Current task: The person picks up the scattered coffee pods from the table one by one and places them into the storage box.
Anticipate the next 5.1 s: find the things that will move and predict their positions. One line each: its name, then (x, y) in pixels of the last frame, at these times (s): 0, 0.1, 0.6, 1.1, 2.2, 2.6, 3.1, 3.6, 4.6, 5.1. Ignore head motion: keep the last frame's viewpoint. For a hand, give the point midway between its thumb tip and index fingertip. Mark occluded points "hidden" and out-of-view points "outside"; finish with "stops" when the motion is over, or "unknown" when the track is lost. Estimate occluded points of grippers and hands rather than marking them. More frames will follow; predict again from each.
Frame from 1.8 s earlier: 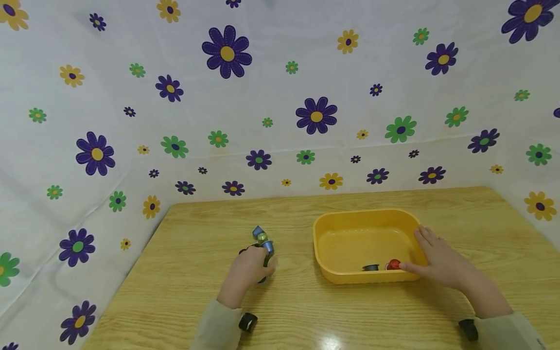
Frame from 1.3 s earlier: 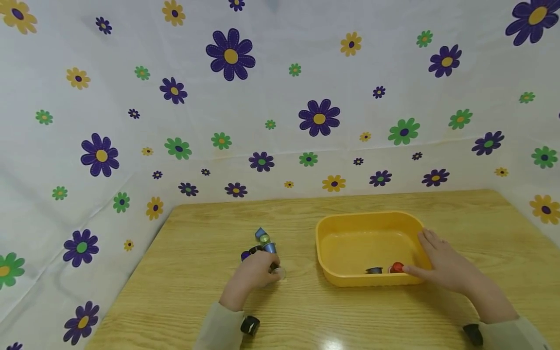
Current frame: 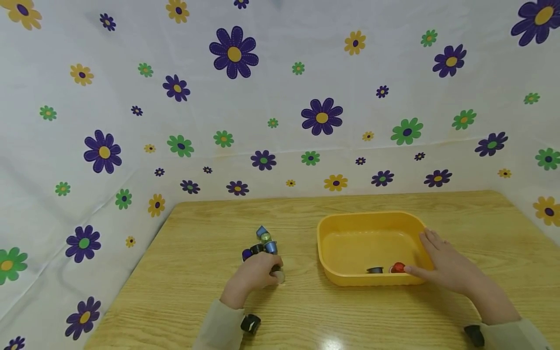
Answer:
olive-gold coffee pod: (278, 274) (278, 274) (278, 264) (276, 256) (308, 250) (330, 250) (339, 249) (341, 253) (340, 257) (340, 258)
left hand: (273, 267) (273, 266) (273, 257) (273, 252) (303, 246) (322, 247) (330, 245) (331, 250) stops

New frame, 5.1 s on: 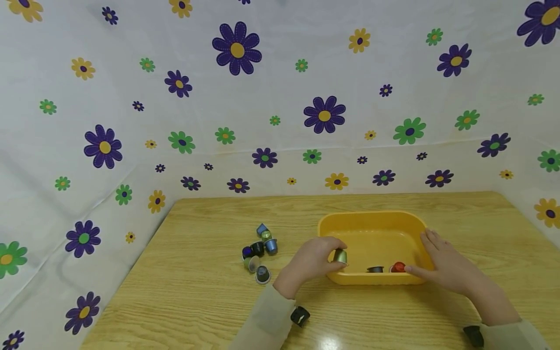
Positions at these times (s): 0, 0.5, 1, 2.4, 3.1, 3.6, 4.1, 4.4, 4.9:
left hand: (333, 252) (334, 253) (335, 254) (334, 251) (332, 249) (314, 248) (290, 250) (276, 252) (266, 259)

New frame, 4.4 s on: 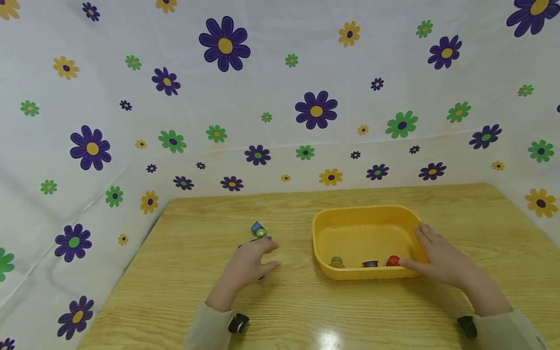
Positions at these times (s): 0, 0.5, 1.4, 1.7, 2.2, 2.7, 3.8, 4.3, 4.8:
dark gray coffee pod: (256, 272) (256, 272) (258, 272) (259, 273) (258, 274) (258, 275) (262, 262) (275, 252) (289, 247)
left hand: (271, 250) (261, 257) (257, 267) (257, 268) (255, 269) (254, 270) (259, 258) (271, 248) (283, 243)

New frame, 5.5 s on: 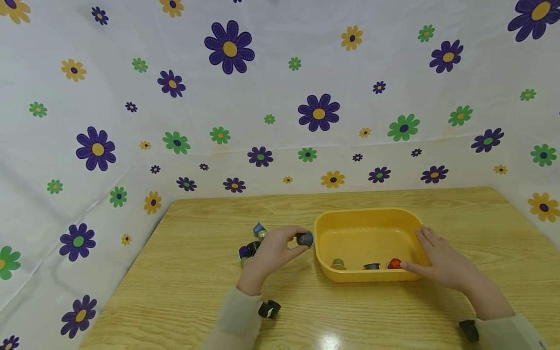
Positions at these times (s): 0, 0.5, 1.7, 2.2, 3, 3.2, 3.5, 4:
dark gray coffee pod: (304, 239) (313, 232) (344, 232) (358, 236) (378, 237) (383, 239) (390, 237) (403, 237)
left hand: (298, 237) (307, 230) (335, 231) (349, 234) (366, 236) (371, 237) (378, 235) (390, 235)

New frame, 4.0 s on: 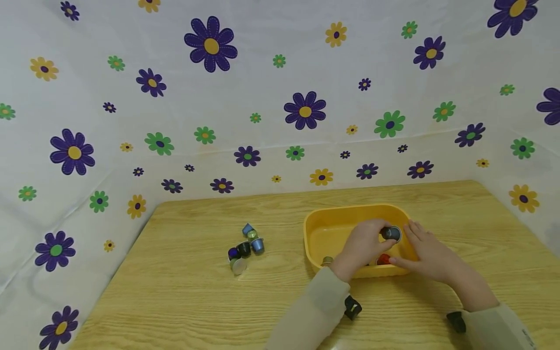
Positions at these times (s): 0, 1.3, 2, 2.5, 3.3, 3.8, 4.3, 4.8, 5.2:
dark gray coffee pod: (390, 233) (394, 234) (394, 252) stops
left hand: (378, 232) (380, 233) (379, 231) (376, 231) (372, 231) (368, 234) (357, 237) (326, 241) (298, 245)

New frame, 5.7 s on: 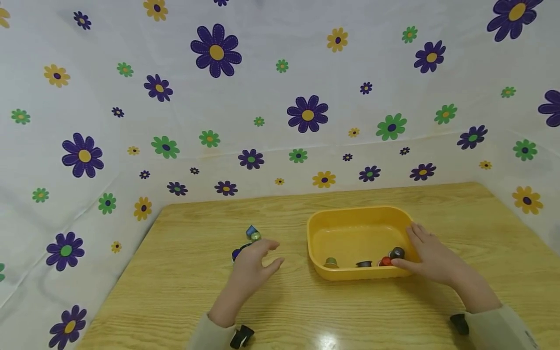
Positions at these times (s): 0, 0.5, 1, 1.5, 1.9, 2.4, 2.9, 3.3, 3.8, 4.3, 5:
light green coffee pod: (242, 268) (242, 268) (242, 268) (242, 268) (242, 268) (242, 268) (240, 266) (241, 266) (241, 267) (242, 254) (249, 238)
left hand: (273, 248) (256, 244) (245, 245) (240, 248) (238, 250) (235, 252) (234, 261) (234, 262) (234, 263) (236, 251) (242, 236)

